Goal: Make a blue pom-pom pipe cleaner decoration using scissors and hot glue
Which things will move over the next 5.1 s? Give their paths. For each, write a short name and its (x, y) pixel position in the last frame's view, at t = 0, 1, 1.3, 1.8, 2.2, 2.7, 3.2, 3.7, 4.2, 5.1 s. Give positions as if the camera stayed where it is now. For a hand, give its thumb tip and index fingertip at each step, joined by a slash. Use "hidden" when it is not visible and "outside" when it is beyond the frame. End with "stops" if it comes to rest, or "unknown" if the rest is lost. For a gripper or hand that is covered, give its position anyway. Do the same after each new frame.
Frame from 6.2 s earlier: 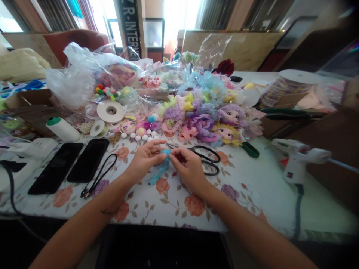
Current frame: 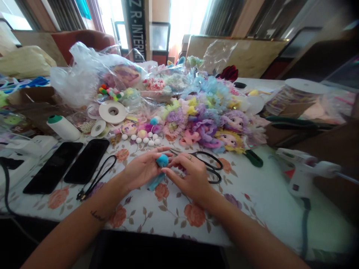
blue pom-pom: (163, 161) (167, 155) (165, 161) (170, 163) (173, 149) (169, 159) (168, 153) (166, 157) stops
folded blue pipe cleaner: (156, 181) (156, 181) (140, 158) (139, 148) stops
left hand: (163, 152)/(170, 148) (167, 160)/(169, 153) (170, 166)/(173, 145) (169, 172)/(180, 158) (161, 148)/(163, 146) (170, 160)/(170, 155) (166, 151)/(165, 145) (170, 160)/(170, 155) (168, 161)/(167, 156) (168, 156)/(169, 152)
right hand: (163, 168)/(169, 167) (177, 156)/(173, 158) (175, 162)/(173, 167) (180, 164)/(175, 162) (180, 151)/(178, 156) (171, 158)/(169, 160) (174, 154)/(174, 159) (172, 159)/(170, 162) (170, 160)/(171, 162) (172, 154)/(174, 164)

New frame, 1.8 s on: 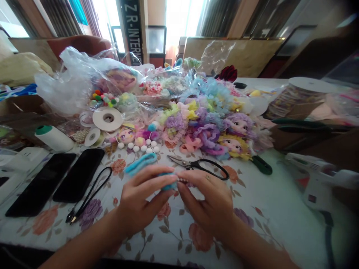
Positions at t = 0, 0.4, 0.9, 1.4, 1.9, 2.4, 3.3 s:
blue pom-pom: (170, 182) (172, 161) (169, 171) (168, 165) (165, 170) stops
left hand: (169, 191)/(181, 177) (159, 160)/(161, 157) (170, 173)/(169, 167) (165, 163)/(164, 155) (170, 173)/(169, 167) (168, 174)/(167, 167) (167, 169)/(169, 164)
right hand: (182, 182)/(175, 181) (180, 163)/(179, 168) (171, 171)/(169, 172) (174, 166)/(174, 171) (172, 172)/(169, 175) (170, 173)/(171, 175) (171, 167)/(174, 177)

